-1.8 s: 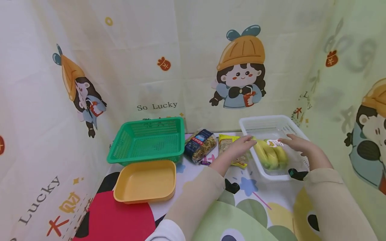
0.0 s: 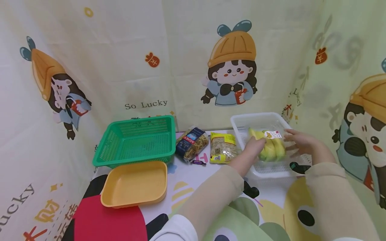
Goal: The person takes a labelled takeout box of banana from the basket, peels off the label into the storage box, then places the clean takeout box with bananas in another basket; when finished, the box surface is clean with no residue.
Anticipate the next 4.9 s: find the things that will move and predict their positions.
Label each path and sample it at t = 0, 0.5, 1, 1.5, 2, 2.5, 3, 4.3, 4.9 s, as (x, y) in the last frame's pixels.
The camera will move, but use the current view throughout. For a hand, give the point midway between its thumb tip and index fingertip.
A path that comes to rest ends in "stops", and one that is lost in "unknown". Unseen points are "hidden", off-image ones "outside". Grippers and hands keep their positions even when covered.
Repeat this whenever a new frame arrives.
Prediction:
clear plastic box of bananas: (270, 145) (262, 132) (248, 131) (231, 140) (221, 161) (215, 166) (211, 167) (207, 176) (205, 179)
white banana label sticker: (273, 135) (266, 123) (251, 120) (234, 129) (226, 151) (220, 158) (215, 161) (212, 171) (208, 174)
left hand: (261, 139) (249, 126) (233, 121) (213, 129) (204, 144) (198, 147) (178, 145) (179, 164) (177, 168)
right hand: (287, 133) (281, 122) (269, 122) (257, 125) (240, 130) (230, 139) (234, 145) (234, 161) (228, 165)

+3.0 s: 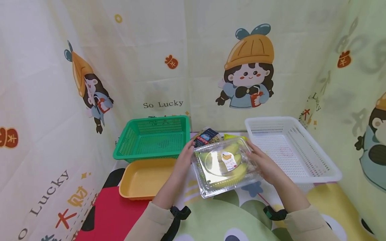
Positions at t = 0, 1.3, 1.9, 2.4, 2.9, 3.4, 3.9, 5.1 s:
clear plastic box of bananas: (224, 166) (220, 175) (217, 178) (217, 178) (216, 178) (215, 178) hidden (215, 178)
white banana label sticker: (229, 161) (224, 171) (220, 173) stops
left hand: (193, 143) (193, 162) (190, 166) stops
right hand: (248, 147) (247, 162) (241, 166) (240, 165) (241, 160) (223, 177) (222, 180) (223, 177)

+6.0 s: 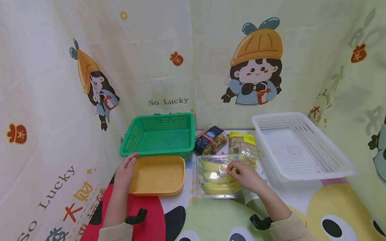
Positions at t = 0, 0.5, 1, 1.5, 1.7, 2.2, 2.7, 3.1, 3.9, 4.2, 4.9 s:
white banana label sticker: (224, 170) (224, 170) (223, 170) (224, 171) (224, 171) (223, 170) (224, 167) (223, 166) (223, 164) (221, 163) (219, 160)
left hand: (134, 156) (130, 163) (130, 166) (134, 167) stops
right hand: (228, 175) (228, 175) (228, 175) (228, 175) (228, 175) (228, 174) (229, 171) (229, 169) (227, 166) (226, 161) (220, 160)

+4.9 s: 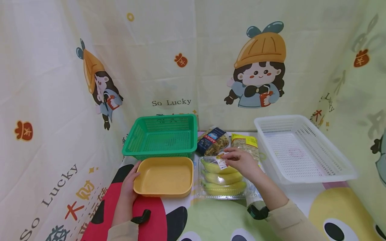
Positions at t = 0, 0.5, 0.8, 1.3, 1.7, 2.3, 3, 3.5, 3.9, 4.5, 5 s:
white banana label sticker: (221, 161) (212, 159) (202, 159) (181, 164) (170, 168) (162, 171) (159, 173) stops
right hand: (223, 161) (215, 159) (206, 159) (185, 163) (175, 167) (170, 171) (172, 170) (180, 165) (205, 157) (242, 159) (251, 163)

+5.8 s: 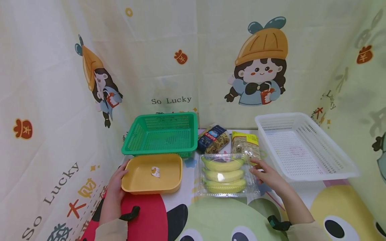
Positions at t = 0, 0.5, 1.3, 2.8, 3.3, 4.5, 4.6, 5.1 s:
clear plastic box of bananas: (224, 175) (224, 175) (224, 175) (224, 173) (217, 158) (177, 132) (174, 131) (169, 134)
left hand: (125, 165) (122, 165) (196, 169) (196, 163) (187, 150) (150, 126) (148, 124) (141, 125)
right hand: (251, 166) (250, 166) (251, 165) (252, 162) (245, 148) (202, 125) (199, 125) (189, 126)

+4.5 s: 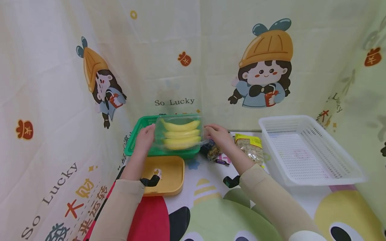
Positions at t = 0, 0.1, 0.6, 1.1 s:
clear plastic box of bananas: (180, 133) (178, 132) (172, 135) (172, 138)
left hand: (153, 127) (151, 125) (145, 126) (145, 127)
right hand: (205, 127) (203, 127) (192, 127) (187, 127)

